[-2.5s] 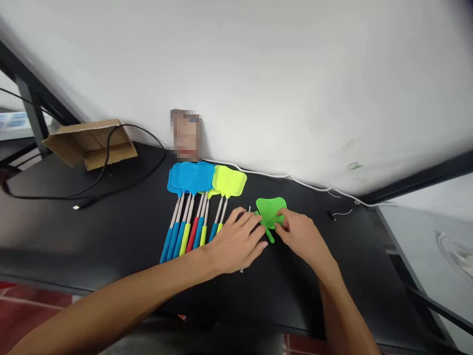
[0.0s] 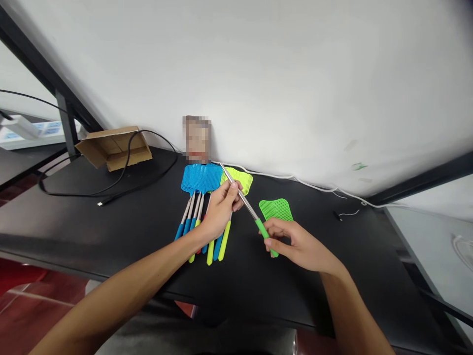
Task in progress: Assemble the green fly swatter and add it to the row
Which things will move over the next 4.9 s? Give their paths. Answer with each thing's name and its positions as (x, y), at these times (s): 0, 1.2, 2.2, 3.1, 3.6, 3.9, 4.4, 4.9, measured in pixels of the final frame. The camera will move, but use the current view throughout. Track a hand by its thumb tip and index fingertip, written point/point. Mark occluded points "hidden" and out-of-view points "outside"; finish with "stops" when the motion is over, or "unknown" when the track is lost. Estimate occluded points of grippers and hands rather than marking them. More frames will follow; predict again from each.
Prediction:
green mesh swatter head: (276, 211) (276, 211) (276, 211) (272, 212) (285, 206) (270, 219) stops
silver telescopic rod: (239, 192) (245, 194) (245, 197) (257, 210) (261, 212) (270, 219) (260, 215) (276, 205)
green handle grip: (267, 238) (262, 227) (255, 231) (237, 246) (236, 249) (237, 234) (225, 208) (221, 201)
left hand: (239, 182)/(242, 192) (255, 199)/(254, 208) (251, 199)/(251, 210) (263, 211)/(262, 217) (264, 214)/(264, 220) (272, 224)/(273, 229) (259, 217)/(261, 212) (253, 208)/(256, 203)
right hand: (265, 241)/(267, 242) (260, 226)/(258, 232) (257, 223)/(258, 229) (267, 216)/(283, 207) (288, 203)/(285, 206) (276, 215)/(282, 209) (274, 216)/(269, 222) (311, 208)/(308, 220)

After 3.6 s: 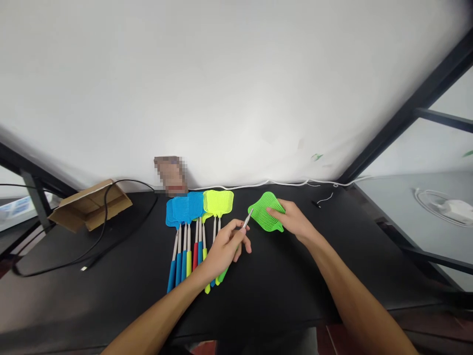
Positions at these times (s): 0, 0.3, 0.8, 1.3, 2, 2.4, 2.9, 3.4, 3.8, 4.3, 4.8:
green mesh swatter head: (267, 212) (259, 228) (254, 229) (254, 229) (254, 229) (254, 229) (254, 229) (252, 226) (256, 226) (279, 189) (270, 193)
silver telescopic rod: (244, 226) (251, 230) (243, 228) (253, 215) (243, 223) (257, 203) (243, 226) (221, 211) (242, 228) (247, 235) (250, 237)
green handle grip: (224, 269) (219, 255) (206, 233) (201, 229) (204, 233) (204, 235) (205, 237) (214, 253) (229, 266) (235, 280) (233, 280)
left hand: (246, 227)/(249, 232) (252, 234)/(256, 238) (242, 232)/(244, 225) (234, 224)/(237, 218) (236, 227)/(240, 221) (221, 218)/(224, 213) (238, 231)/(244, 224) (221, 209)/(230, 220) (245, 226)/(249, 237) (251, 234)/(249, 244) (254, 238)/(251, 246)
right hand: (267, 209)/(266, 212) (262, 223)/(267, 215) (254, 226)/(252, 233) (280, 209)/(283, 220) (260, 218)/(265, 232) (304, 186)/(305, 202) (253, 221)/(258, 235) (245, 237)/(255, 213) (254, 222)/(263, 225) (285, 193)/(283, 192) (271, 202)/(274, 195)

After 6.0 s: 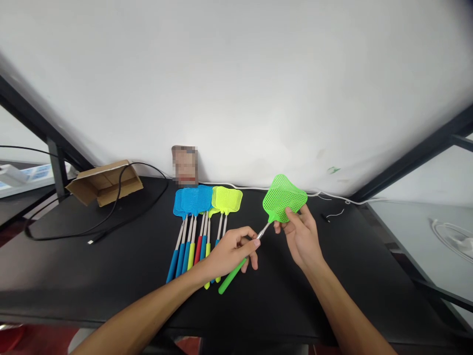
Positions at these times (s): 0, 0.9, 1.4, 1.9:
green handle grip: (232, 275) (222, 272) (219, 278) (219, 273)
left hand: (263, 241)/(258, 248) (257, 236)/(265, 247) (259, 238)/(249, 258) (256, 235)/(264, 249)
right hand: (286, 208)/(287, 204) (286, 210)/(290, 205) (277, 212)/(283, 209) (300, 208)/(260, 210)

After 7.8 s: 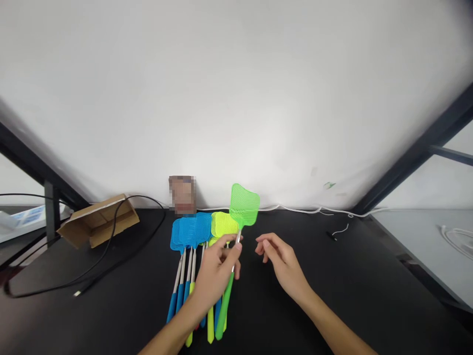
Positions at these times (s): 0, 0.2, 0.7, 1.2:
green mesh swatter head: (244, 205) (230, 210) (227, 223) (227, 223)
silver telescopic rod: (236, 248) (223, 246) (217, 255) (217, 255)
green handle grip: (225, 306) (211, 296) (206, 294) (206, 294)
left hand: (242, 242)/(242, 239) (228, 239)/(226, 230) (198, 230)/(194, 235) (197, 250)/(183, 265)
right hand: (265, 239)/(257, 242) (257, 249)/(252, 251) (250, 265)/(245, 265) (247, 269)/(242, 268)

